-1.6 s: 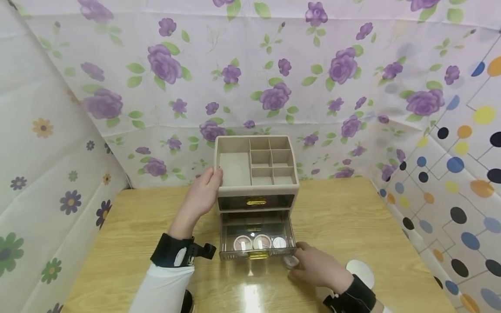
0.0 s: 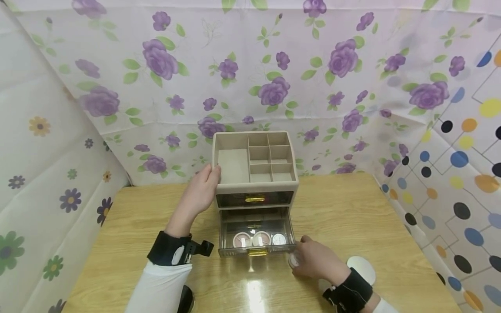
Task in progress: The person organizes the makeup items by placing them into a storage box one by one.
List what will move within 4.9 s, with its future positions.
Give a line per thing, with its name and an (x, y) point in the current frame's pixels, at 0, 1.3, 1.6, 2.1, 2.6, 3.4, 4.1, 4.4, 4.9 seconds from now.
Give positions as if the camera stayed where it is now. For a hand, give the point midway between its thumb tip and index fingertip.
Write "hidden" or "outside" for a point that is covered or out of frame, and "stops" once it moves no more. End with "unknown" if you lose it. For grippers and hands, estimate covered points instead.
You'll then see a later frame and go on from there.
small clear round cosmetic jar: (294, 259) (300, 252) (305, 240) (305, 226) (281, 227) (261, 226) (255, 221) stops
right hand: (292, 262) (293, 249) (298, 236) (294, 221) (275, 222) (252, 222) (247, 219) stops

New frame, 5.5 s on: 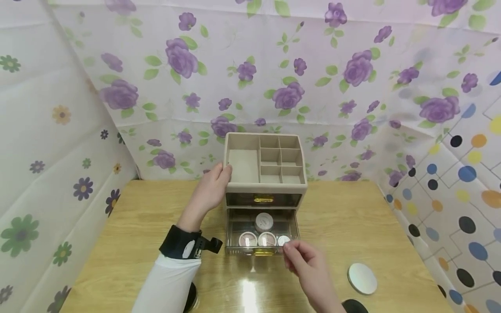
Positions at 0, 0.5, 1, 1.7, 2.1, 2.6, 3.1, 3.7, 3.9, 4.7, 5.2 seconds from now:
translucent middle drawer with gold handle: (262, 237) (262, 237) (262, 237) (270, 244) (270, 242) (269, 232) (266, 227) (264, 221) (263, 219) (262, 214) (261, 213)
right hand: (279, 246) (267, 263) (254, 254) (258, 252) (258, 251) (260, 244) (260, 233) (258, 223) (257, 219) (257, 215) (258, 215)

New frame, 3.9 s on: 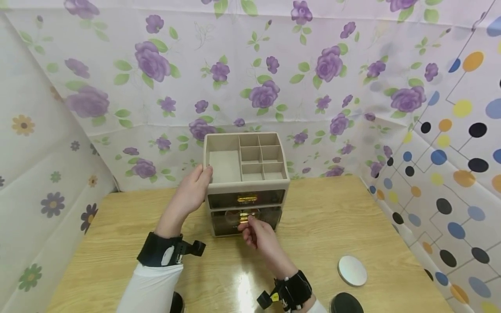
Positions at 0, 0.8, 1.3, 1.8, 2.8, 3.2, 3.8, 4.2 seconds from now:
right hand: (242, 220) (241, 216) (242, 216) (242, 220) (244, 231) stops

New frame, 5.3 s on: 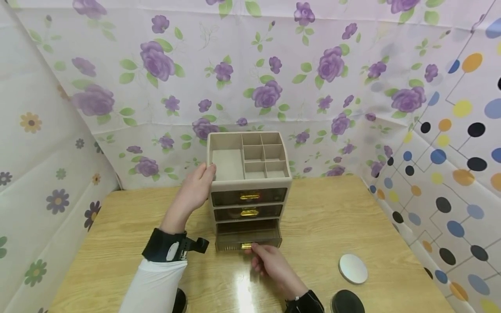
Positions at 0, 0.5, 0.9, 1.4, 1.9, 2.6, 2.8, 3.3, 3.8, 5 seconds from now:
right hand: (246, 246) (247, 253) (247, 257) (249, 262) (264, 264) (330, 261) (336, 261) stops

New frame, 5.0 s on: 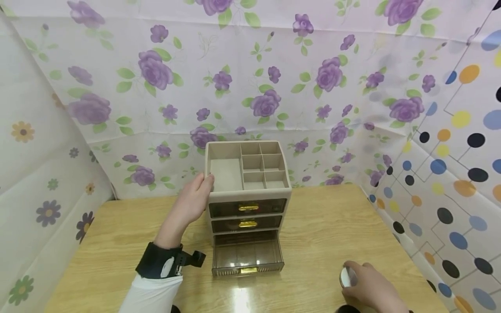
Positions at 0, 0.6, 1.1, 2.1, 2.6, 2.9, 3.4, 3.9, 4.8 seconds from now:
round silver compact: (348, 277) (342, 268) (295, 251) (256, 249) (253, 251) (253, 253) (255, 254) (257, 253) (263, 254)
right hand: (336, 275) (329, 264) (283, 246) (248, 246) (249, 251) (251, 249) (258, 248) (253, 248) (295, 256)

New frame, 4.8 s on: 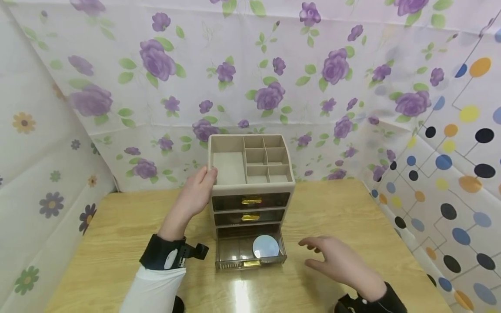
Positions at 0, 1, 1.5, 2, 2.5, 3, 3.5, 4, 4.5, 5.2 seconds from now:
round jar with black lid: hidden (348, 305) (346, 305) (345, 305) (345, 305) (338, 300) (292, 258) (256, 245) (236, 244) (230, 250)
right hand: (297, 251) (333, 296) (328, 306) (328, 308) (328, 309) (322, 297) (279, 252) (244, 236) (224, 238) (222, 243)

